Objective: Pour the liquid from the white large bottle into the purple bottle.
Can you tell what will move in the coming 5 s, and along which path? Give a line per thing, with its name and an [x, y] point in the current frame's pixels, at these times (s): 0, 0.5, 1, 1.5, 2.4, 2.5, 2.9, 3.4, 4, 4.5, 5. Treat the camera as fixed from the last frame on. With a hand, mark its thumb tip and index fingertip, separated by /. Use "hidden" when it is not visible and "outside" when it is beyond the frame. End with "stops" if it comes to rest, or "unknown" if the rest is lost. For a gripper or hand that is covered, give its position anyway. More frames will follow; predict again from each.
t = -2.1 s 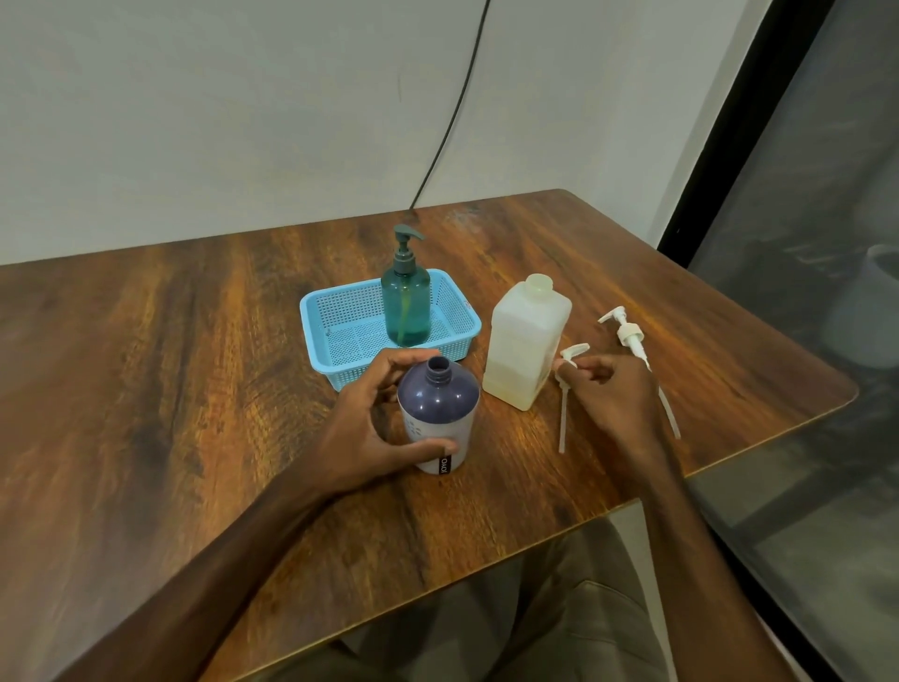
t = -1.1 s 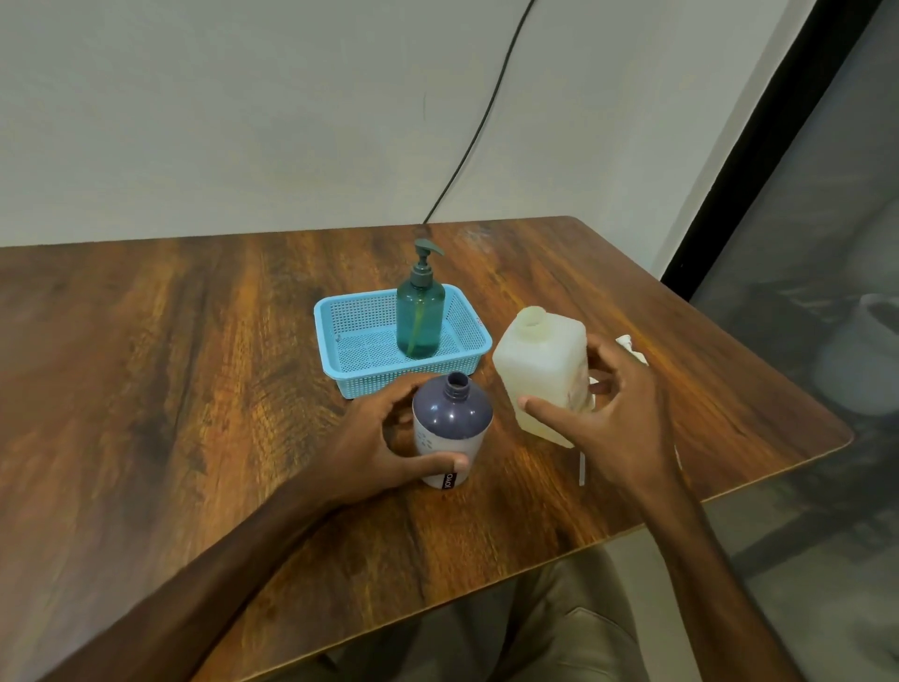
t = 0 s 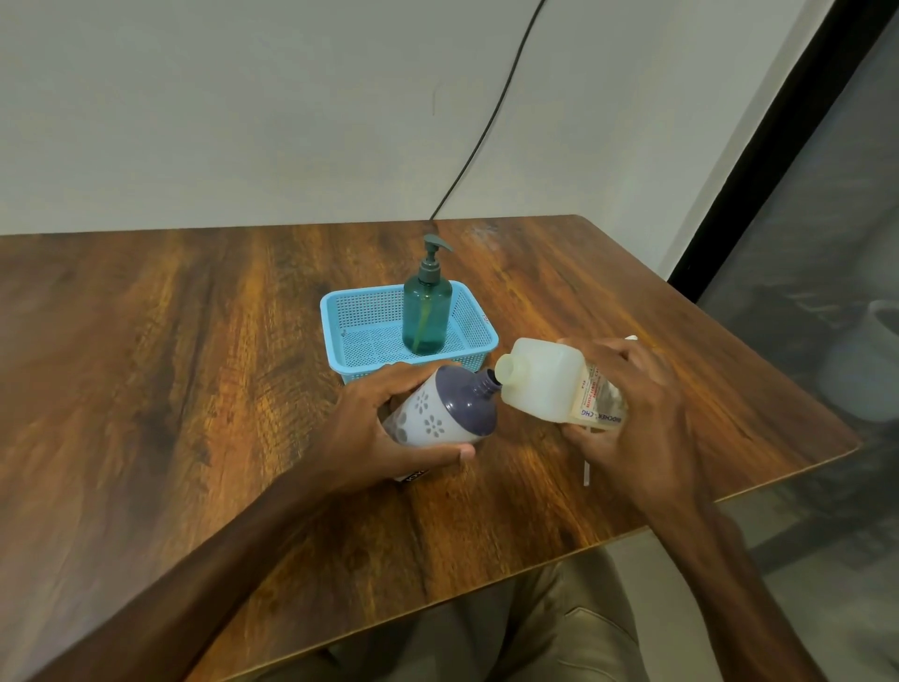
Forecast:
large white rectangular bottle: [565, 384] [567, 380] [568, 369] [567, 363] [568, 359] [567, 358] [567, 357] [567, 355] stops
right hand: [554, 423]/[581, 342] [563, 422]/[580, 340] [568, 408]/[570, 326] [570, 405]/[567, 322] [570, 399]/[561, 314] [570, 397]/[560, 313] [571, 396]/[559, 312] [572, 397]/[554, 312] stops

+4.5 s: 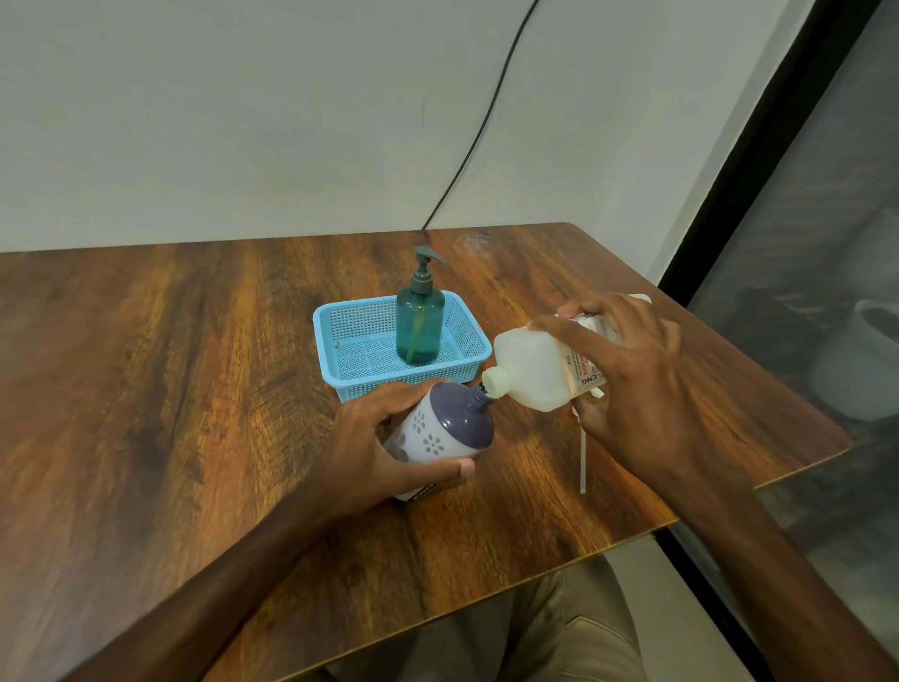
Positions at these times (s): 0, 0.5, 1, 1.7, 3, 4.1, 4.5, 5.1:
large white rectangular bottle: [562, 360] [561, 358] [562, 357] [562, 353] [561, 344] [554, 330] [554, 328] [550, 323]
right hand: [566, 403]/[544, 321] [562, 400]/[542, 319] [562, 404]/[541, 320] [560, 405]/[539, 321] [566, 408]/[533, 323] [561, 400]/[519, 311] [554, 394]/[517, 313] [555, 388]/[512, 311]

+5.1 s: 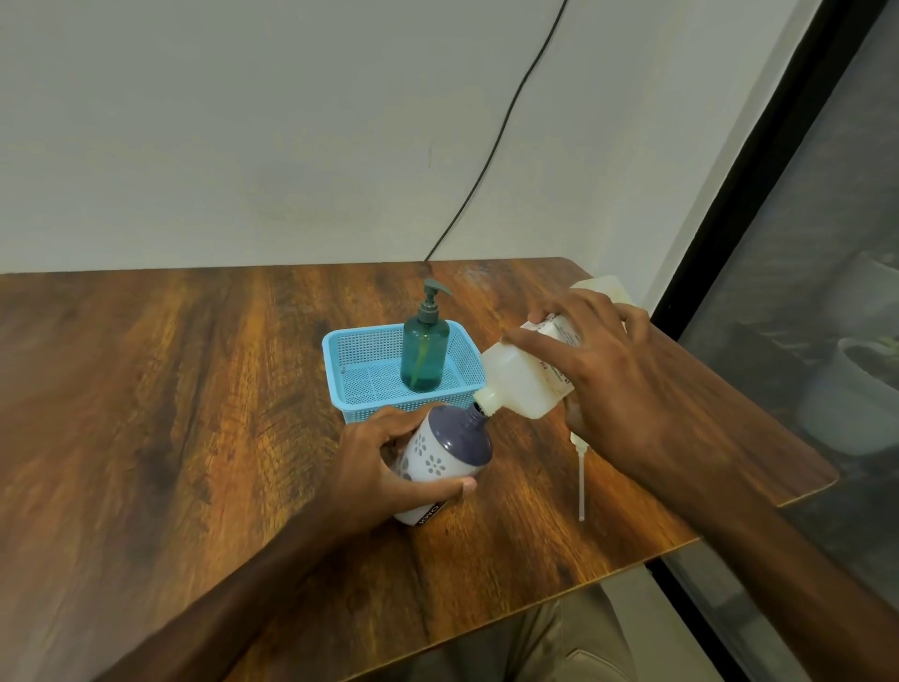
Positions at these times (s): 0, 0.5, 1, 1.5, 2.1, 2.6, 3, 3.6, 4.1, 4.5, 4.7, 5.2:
large white rectangular bottle: [552, 354] [546, 347] [538, 335] [534, 322] [520, 320] [515, 319] [512, 320] [502, 318] [497, 318] [497, 318] [497, 316] [513, 321]
left hand: [469, 489]/[456, 417] [470, 485]/[454, 415] [469, 481]/[453, 414] [475, 472]/[453, 402] [473, 475]/[449, 400] stops
right hand: [556, 417]/[517, 342] [555, 404]/[507, 336] [542, 379]/[482, 323] [552, 386]/[481, 323] [541, 388]/[475, 331] [518, 376]/[461, 328] [508, 374]/[449, 324] [496, 371]/[436, 327] [491, 368]/[432, 327] [492, 370]/[430, 329] [489, 372]/[431, 326] [516, 379]/[446, 328]

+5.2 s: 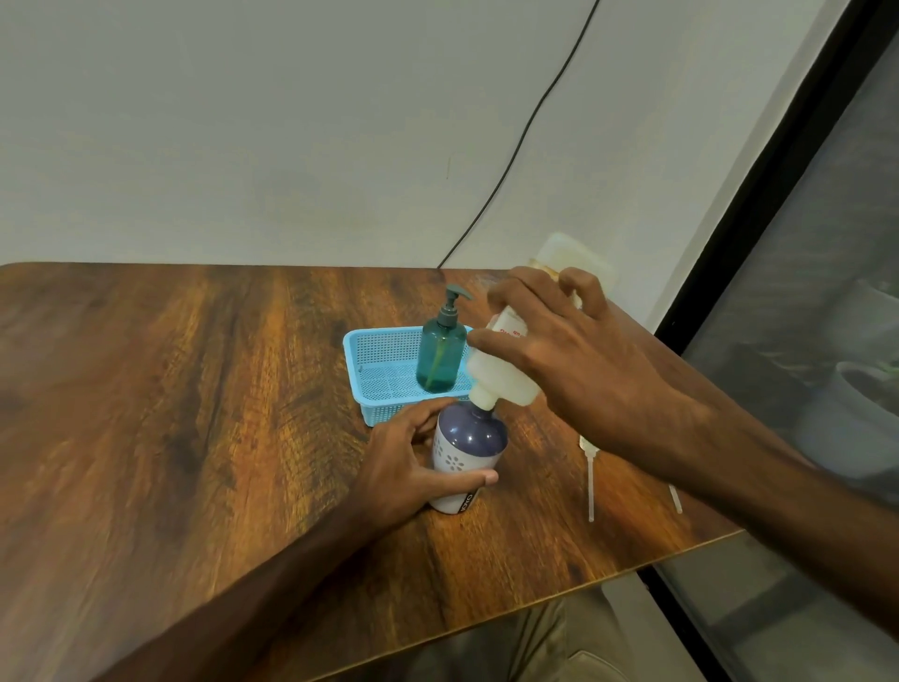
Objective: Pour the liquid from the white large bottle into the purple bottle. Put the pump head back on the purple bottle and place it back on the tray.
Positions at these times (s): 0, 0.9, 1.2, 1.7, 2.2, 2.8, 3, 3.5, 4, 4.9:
purple bottle with flower label: [466, 450] [468, 450] [468, 451] [470, 451] [473, 448] [473, 448] [474, 448] [492, 434] stops
large white rectangular bottle: [535, 323] [548, 336] [547, 358] [567, 386] stops
white pump head with short straight tube: [589, 444] [589, 444] [589, 444] [589, 444] [589, 444] [610, 449] [632, 437] [674, 313] [583, 270] [540, 348]
left hand: [492, 472]/[468, 398] [491, 472]/[467, 398] [491, 473]/[466, 400] [497, 477]/[466, 401] [492, 483]/[464, 405] [500, 476]/[466, 400] [502, 475]/[471, 401] [520, 461]/[486, 387] stops
right hand: [538, 378]/[474, 327] [569, 389]/[502, 327] [562, 398]/[511, 330] [552, 403]/[587, 355] [550, 421]/[579, 381] [572, 427]/[594, 425] [594, 419]/[613, 409] [609, 305]/[630, 274] [555, 275]/[567, 238] [509, 362]/[513, 342]

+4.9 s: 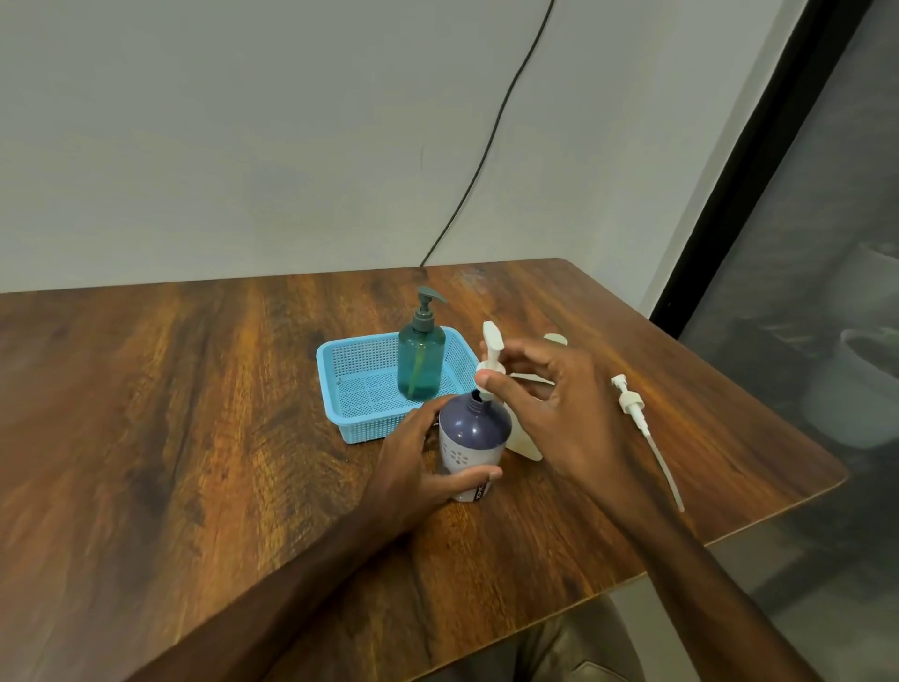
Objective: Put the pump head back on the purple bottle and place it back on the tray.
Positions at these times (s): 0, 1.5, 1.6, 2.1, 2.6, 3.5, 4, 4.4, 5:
white pump head with short straight tube: [490, 373] [481, 396] [481, 396] [488, 393] [486, 397] [489, 399] [485, 395] [484, 392] [472, 386]
left hand: [499, 471]/[466, 395] [482, 454]/[458, 383] [457, 420]/[452, 373] [504, 398]/[486, 367] [518, 402]/[502, 366] [509, 405]/[500, 376] [499, 405]/[494, 389] [489, 404]/[481, 383] [479, 447]/[447, 382]
right hand: [482, 372]/[486, 350] [467, 421]/[496, 379] [470, 443]/[495, 387] [465, 451]/[495, 388] [465, 455]/[492, 398] [467, 454]/[494, 393] [470, 456]/[494, 393] [470, 456]/[495, 391] [460, 475]/[483, 404]

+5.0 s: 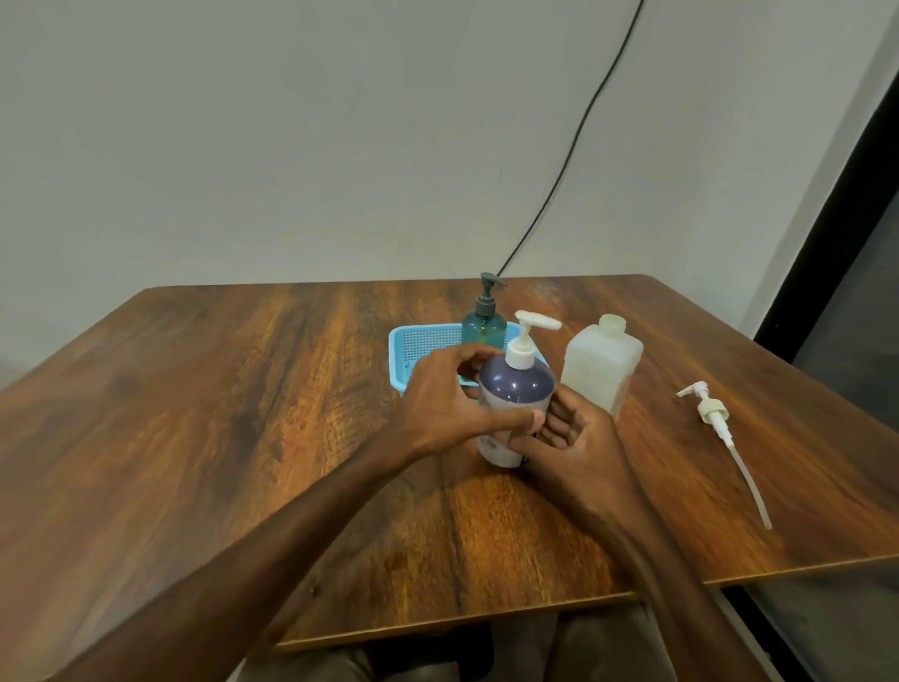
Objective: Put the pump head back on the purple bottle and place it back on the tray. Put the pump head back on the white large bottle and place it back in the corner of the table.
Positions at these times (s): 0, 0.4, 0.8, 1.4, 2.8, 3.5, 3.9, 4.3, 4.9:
purple bottle with flower label: [511, 408] [424, 309] [431, 344] stops
white pump head with short straight tube: [521, 352] [423, 249] [433, 298] stops
white pump head with long curved tube: [714, 412] [714, 412] [714, 412] [714, 412] [714, 412] [714, 412] [699, 407] [710, 243] [666, 185]
left hand: [526, 413]/[501, 354] [443, 297]/[413, 267] [452, 340]/[422, 315] [453, 346]/[425, 314] [455, 347]/[423, 321] [631, 381]/[573, 323] [632, 373]/[591, 322] [628, 382]/[591, 320] [631, 384]/[601, 323]
right hand: [504, 434]/[533, 372] [479, 399]/[496, 362] [499, 375]/[504, 352] [467, 346]/[483, 311] [471, 337]/[521, 313] [704, 374]/[720, 375] [680, 399]/[700, 406] [701, 234]/[705, 219] [667, 181]/[663, 165]

